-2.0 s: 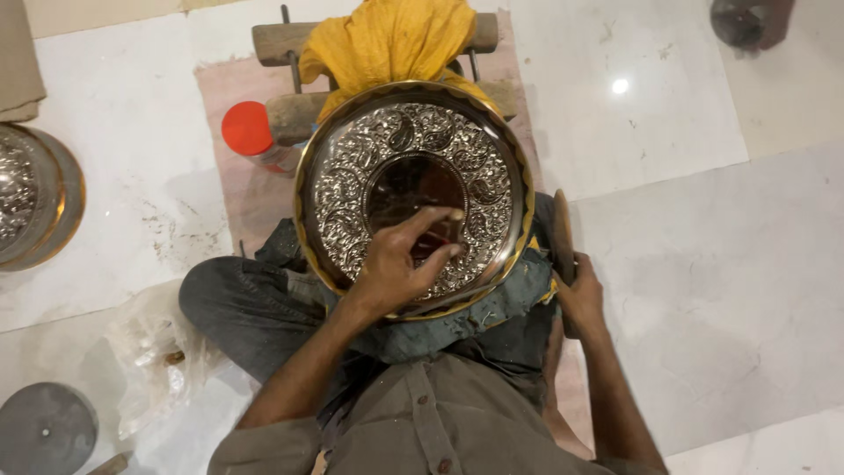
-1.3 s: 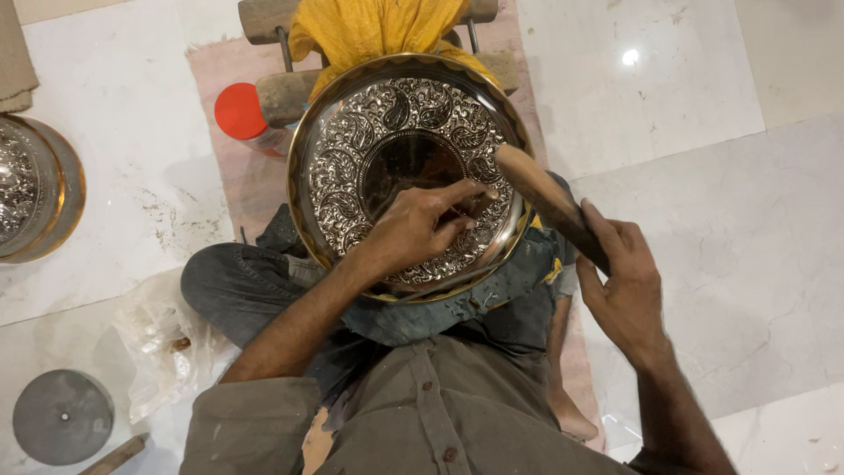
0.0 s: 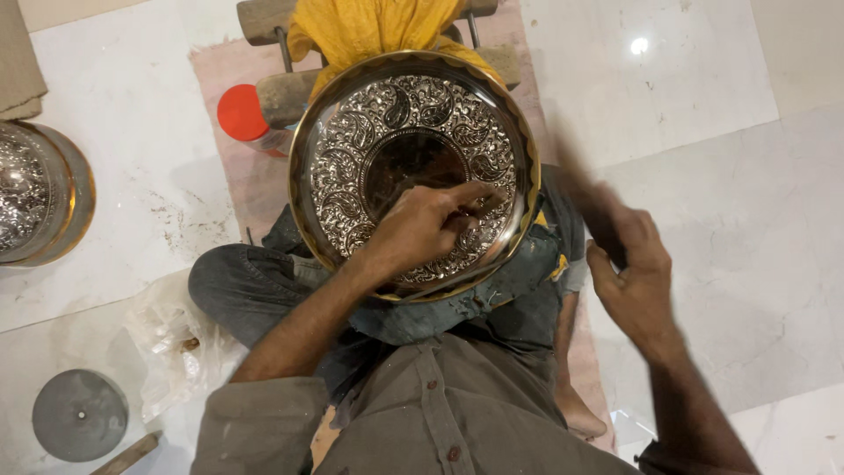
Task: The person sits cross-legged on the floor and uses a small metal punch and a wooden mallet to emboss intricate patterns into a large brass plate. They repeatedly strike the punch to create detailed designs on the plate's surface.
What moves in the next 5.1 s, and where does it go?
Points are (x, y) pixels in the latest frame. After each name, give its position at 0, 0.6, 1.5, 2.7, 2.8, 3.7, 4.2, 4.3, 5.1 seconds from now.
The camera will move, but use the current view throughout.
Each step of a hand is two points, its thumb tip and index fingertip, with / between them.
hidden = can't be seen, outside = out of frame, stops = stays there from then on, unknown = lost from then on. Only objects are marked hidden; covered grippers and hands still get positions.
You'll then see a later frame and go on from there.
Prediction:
flat wooden mallet: (591, 201) (547, 178) (548, 206) (549, 216) (590, 226) (576, 216) (548, 185) (533, 198) (531, 196)
small metal punch: (485, 207) (478, 205) (486, 213) (490, 221) (496, 223) (477, 214) (470, 214) (474, 214) (463, 213)
left hand: (468, 224)/(497, 191) (468, 223)/(487, 189) (474, 226)/(500, 197) (474, 232)/(505, 201) (465, 234)/(508, 209) (466, 232)/(488, 195) (460, 230)/(480, 194) (468, 231)/(487, 199) (455, 227)/(466, 195)
right hand: (595, 245)/(606, 184) (588, 228)/(581, 172) (582, 258)/(581, 207) (577, 266)/(581, 215) (569, 270)/(597, 226) (575, 266)/(595, 212) (571, 234)/(567, 176) (573, 243)/(564, 191) (589, 237)/(557, 187)

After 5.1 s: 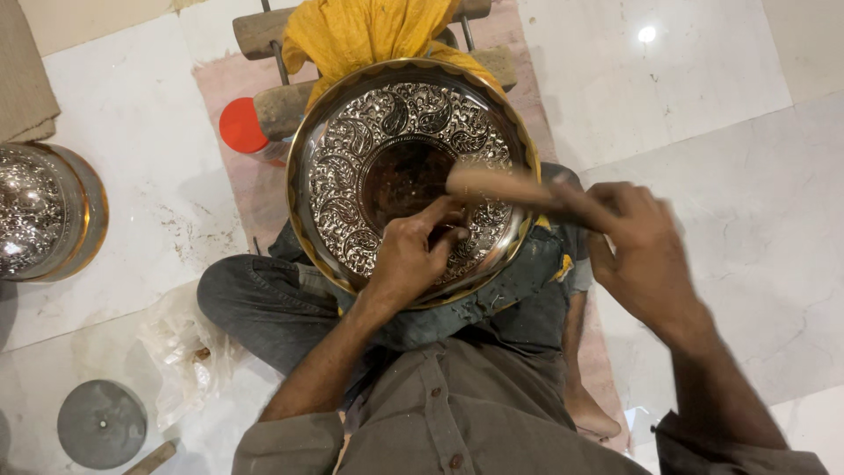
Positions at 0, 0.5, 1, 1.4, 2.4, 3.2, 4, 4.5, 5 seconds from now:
flat wooden mallet: (534, 195) (539, 202) (549, 197) (554, 185) (552, 238) (517, 194) (545, 175) (536, 170) (510, 183)
small metal punch: (466, 215) (468, 218) (465, 215) (471, 216) (489, 234) (467, 219) stops
left hand: (458, 230)/(468, 197) (460, 236)/(468, 202) (454, 234)/(465, 199) (463, 240)/(476, 203) (457, 244)/(502, 222) (456, 235)/(466, 197) (458, 238)/(472, 200) (457, 237)/(465, 201) (455, 237)/(465, 199)
right hand: (595, 235)/(559, 186) (600, 239)/(571, 186) (604, 240)/(581, 189) (574, 233)/(576, 173) (587, 285)/(585, 242) (574, 223)/(545, 178) (570, 230)/(568, 170) (570, 219)/(566, 162) (568, 218)/(541, 169)

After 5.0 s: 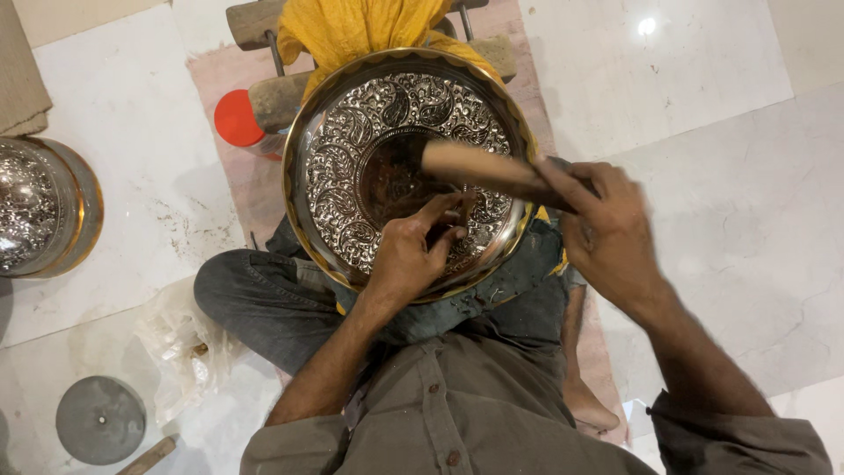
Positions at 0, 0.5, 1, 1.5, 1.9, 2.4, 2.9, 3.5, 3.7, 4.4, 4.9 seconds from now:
flat wooden mallet: (509, 177) (537, 188) (603, 195) (639, 195) (597, 179) (558, 194) (559, 215) (558, 238) (577, 244) (563, 242) (570, 231)
small metal punch: (464, 211) (470, 222) (296, 208) (284, 241) (326, 227) (393, 201) (452, 202) (495, 228) (497, 226) (495, 234) (498, 233)
left hand: (453, 231)/(463, 193) (458, 238)/(465, 204) (319, 221)/(289, 195) (306, 250)/(277, 228) (342, 238)/(320, 209) (402, 214)/(395, 185) (460, 231)/(460, 191) (476, 246)/(503, 220) (480, 242)/(510, 210) (477, 252)/(504, 225) (483, 251)/(503, 225)
right hand: (567, 212)/(540, 162) (569, 220)/(572, 168) (571, 244)/(589, 209) (598, 238)/(628, 204) (564, 244)/(595, 202) (561, 255)/(583, 211) (557, 270)/(578, 222) (569, 282)/(585, 245) (574, 282)/(592, 249) (573, 283)/(589, 237) (586, 277)/(594, 226)

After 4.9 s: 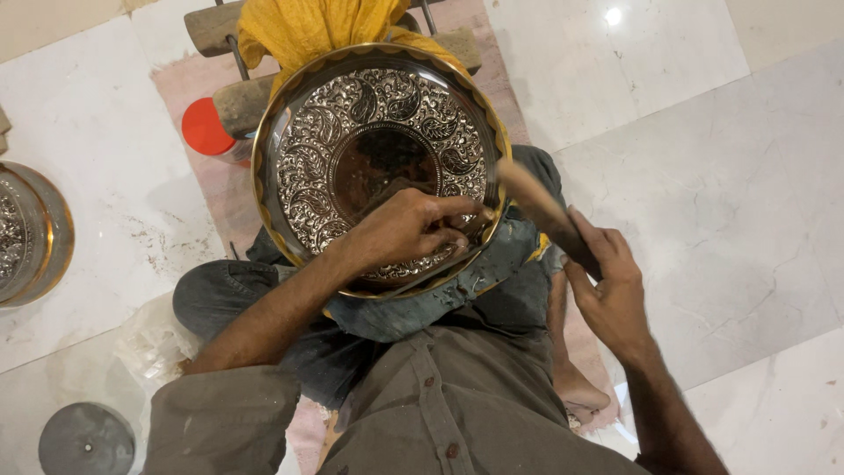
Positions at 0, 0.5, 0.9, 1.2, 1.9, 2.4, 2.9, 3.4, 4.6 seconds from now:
flat wooden mallet: (549, 218) (564, 219) (571, 222) (594, 224) (567, 232) (547, 240) (564, 245) (600, 247) (590, 274)
small metal punch: (479, 224) (481, 224) (480, 224) (482, 226) (486, 229) (481, 232) (489, 235) (489, 237) (490, 242)
left hand: (465, 243)/(483, 216) (467, 245)/(490, 213) (466, 243)/(492, 213) (460, 242)/(491, 215) (458, 240)/(502, 221) (463, 242)/(497, 217) (467, 246)/(501, 230) (467, 251)/(500, 230) (467, 249)/(495, 237)
right hand: (567, 261)/(571, 211) (576, 262)/(585, 211) (572, 262)/(590, 211) (573, 262)/(598, 213) (575, 269)/(589, 223) (577, 272)/(581, 232) (571, 275)/(590, 231) (567, 273)/(591, 239) (566, 279)/(596, 248)

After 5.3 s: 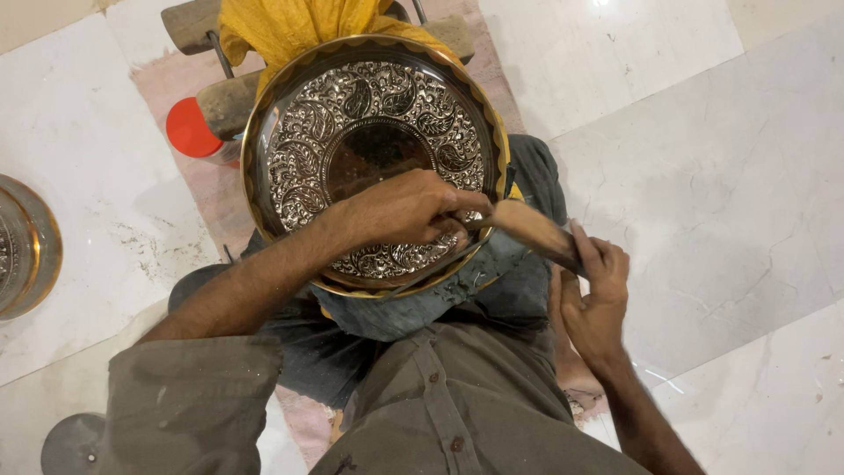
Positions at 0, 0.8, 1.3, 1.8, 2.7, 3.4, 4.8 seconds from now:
flat wooden mallet: (543, 235) (613, 235) (607, 245) (563, 235) (562, 242) (575, 247) (592, 231)
right hand: (565, 268)/(577, 227) (565, 267)/(590, 239) (565, 263)/(588, 240) (551, 276)/(570, 239) (560, 276)/(573, 235) (560, 272)/(584, 231) (566, 262)/(589, 225)

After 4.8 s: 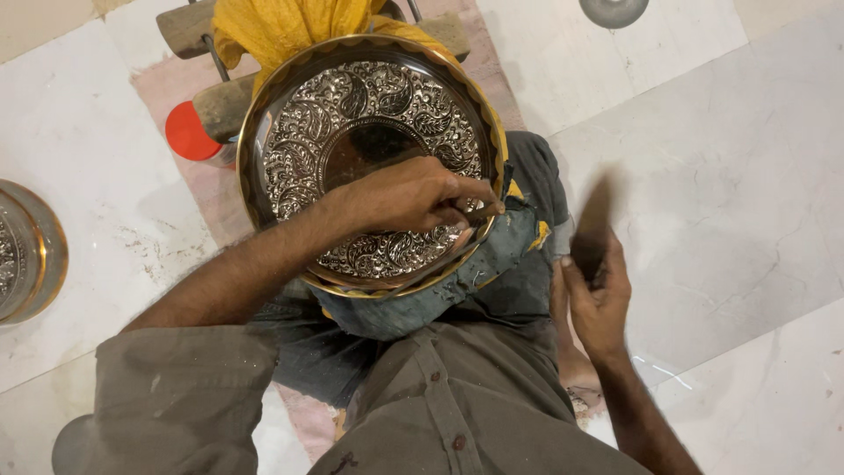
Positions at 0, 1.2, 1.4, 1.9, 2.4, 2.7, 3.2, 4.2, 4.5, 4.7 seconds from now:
flat wooden mallet: (595, 227) (549, 236) (542, 234) (547, 236) (555, 239) (606, 248) (598, 251) (560, 232) (559, 205) (563, 188)
small metal punch: (484, 214) (487, 215) (484, 216) (487, 218) (491, 219) (491, 220) (491, 222) (483, 184) (465, 193) (467, 192)
left hand: (464, 227)/(496, 207) (468, 221)/(502, 211) (465, 220)/(498, 211) (469, 226)/(502, 210) (466, 226)/(500, 215) (468, 224)/(504, 212) (465, 224)/(505, 217) (468, 204)/(499, 175) (453, 214)/(476, 184) (453, 215)/(475, 176)
right hand: (568, 259)/(591, 221) (564, 264)/(575, 222) (559, 270)/(571, 226) (562, 272)/(575, 229) (561, 274)/(580, 234) (564, 263)/(588, 239) (561, 269)/(583, 242) (546, 278)/(569, 235) (560, 260)/(577, 207) (563, 238)/(577, 183)

